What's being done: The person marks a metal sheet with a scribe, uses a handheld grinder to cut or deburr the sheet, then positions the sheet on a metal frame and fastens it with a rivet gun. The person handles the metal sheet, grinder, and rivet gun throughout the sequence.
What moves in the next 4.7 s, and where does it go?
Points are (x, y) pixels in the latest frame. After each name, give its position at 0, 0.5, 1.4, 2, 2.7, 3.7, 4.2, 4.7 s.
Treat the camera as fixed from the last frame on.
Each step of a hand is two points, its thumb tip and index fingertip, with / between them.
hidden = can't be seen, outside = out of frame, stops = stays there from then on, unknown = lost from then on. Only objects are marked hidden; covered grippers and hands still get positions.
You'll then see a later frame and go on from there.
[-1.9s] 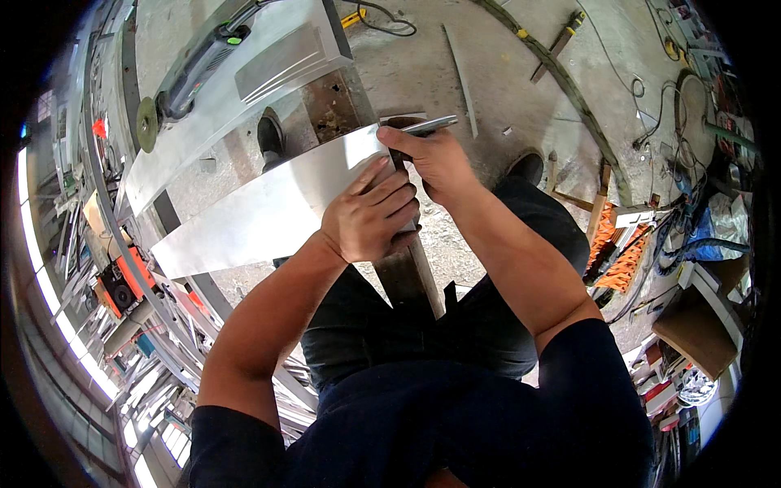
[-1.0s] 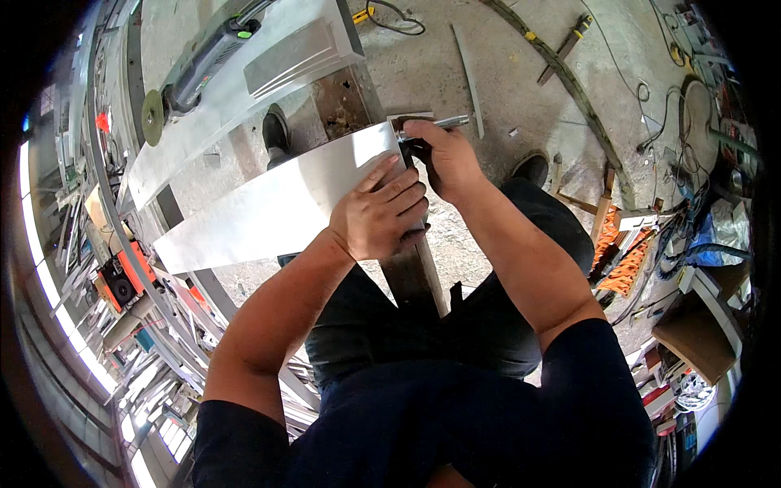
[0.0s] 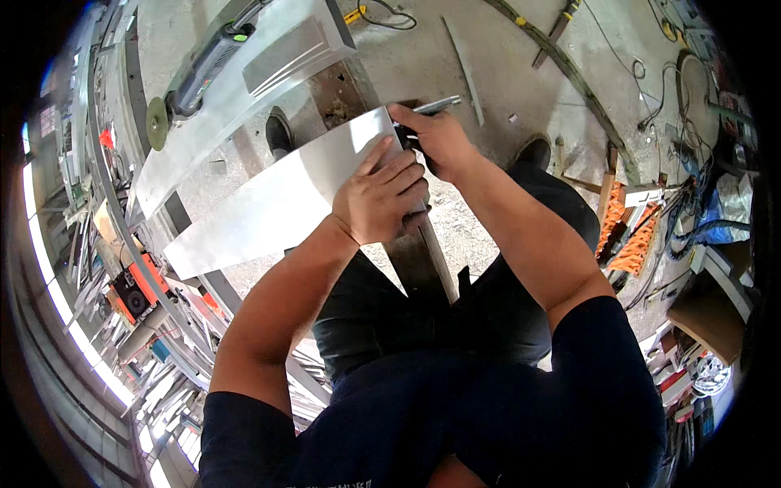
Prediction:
handheld laser welding gun: (644, 195) (644, 195) (644, 195) (644, 195) (637, 199) (666, 237) (544, 338) (523, 315)
long tapered metal sheet: (293, 199) (287, 202) (306, 222) (309, 222) (298, 228) (301, 225) (291, 229) (294, 227)
left hand: (418, 211)/(421, 188) (417, 201)/(422, 179) (390, 187)/(408, 138) (391, 187)/(408, 137) (396, 198)/(411, 151) (384, 199)/(402, 156) (387, 198)/(410, 152) (385, 201)/(411, 153)
right hand: (394, 107)/(391, 111) (433, 177)/(428, 168) (417, 192)/(420, 179) (422, 195)/(423, 185) (625, 197)/(630, 188) (638, 253)/(654, 253) (499, 394)/(531, 348) (473, 367)/(493, 332)

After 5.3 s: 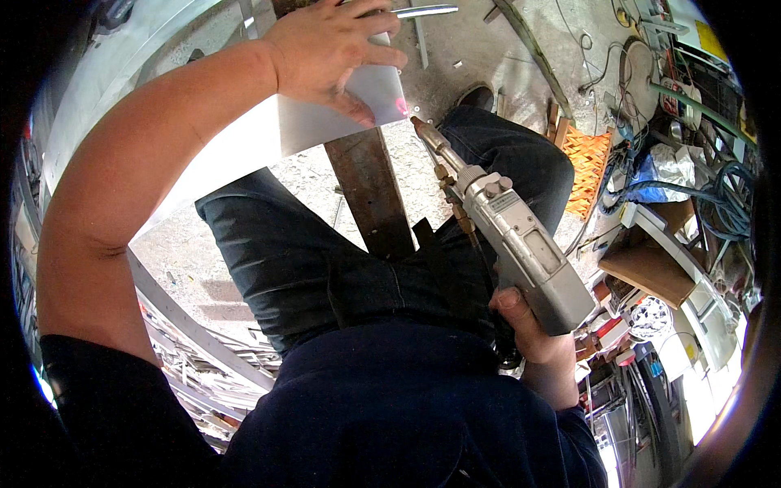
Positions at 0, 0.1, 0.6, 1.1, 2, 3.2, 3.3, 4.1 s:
handheld laser welding gun: (517, 242) (517, 241) (517, 240) (516, 241) (455, 248) stops
long tapered metal sheet: (232, 154) (232, 155) (234, 154) (235, 151) (248, 125) (250, 102) (250, 103) (230, 102)
left hand: (362, 114)/(399, 59) (360, 114)/(399, 59) (364, 114)/(401, 59) (363, 108)/(405, 52) (343, 5)/outside (349, 15)/(365, 14) (347, 15)/(365, 14) (349, 72)/(377, 36)
right hand: (493, 298)/(502, 254) (493, 298)/(501, 256) (492, 296)/(501, 255) (490, 310)/(505, 261) (538, 299)/(514, 274) (371, 51)/(370, 52) (372, 51)/(369, 51) (381, 58)/(367, 44)

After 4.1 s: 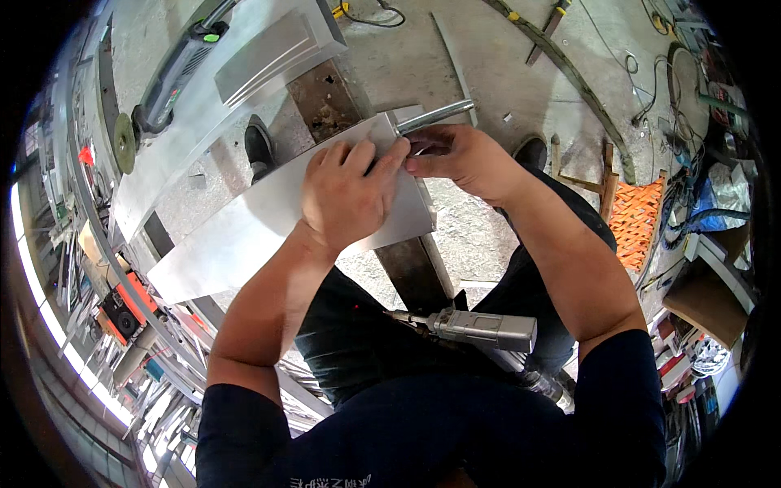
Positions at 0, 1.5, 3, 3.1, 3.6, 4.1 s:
handheld laser welding gun: (483, 329) (483, 329) (483, 329) (483, 329) (534, 345) (569, 244)
long tapered metal sheet: (281, 220) (276, 215) (281, 216) (268, 228) (243, 238) (256, 227)
left hand: (382, 180)/(402, 144) (384, 173)/(404, 149) (365, 171)/(392, 146) (371, 170)/(398, 146) (387, 161)/(406, 133) (401, 157)/(413, 129)
right hand: (407, 168)/(399, 144) (415, 139)/(400, 125) (466, 184)/(486, 177) (485, 266)/(497, 252) (527, 396)/(535, 370) (530, 320)/(547, 262)

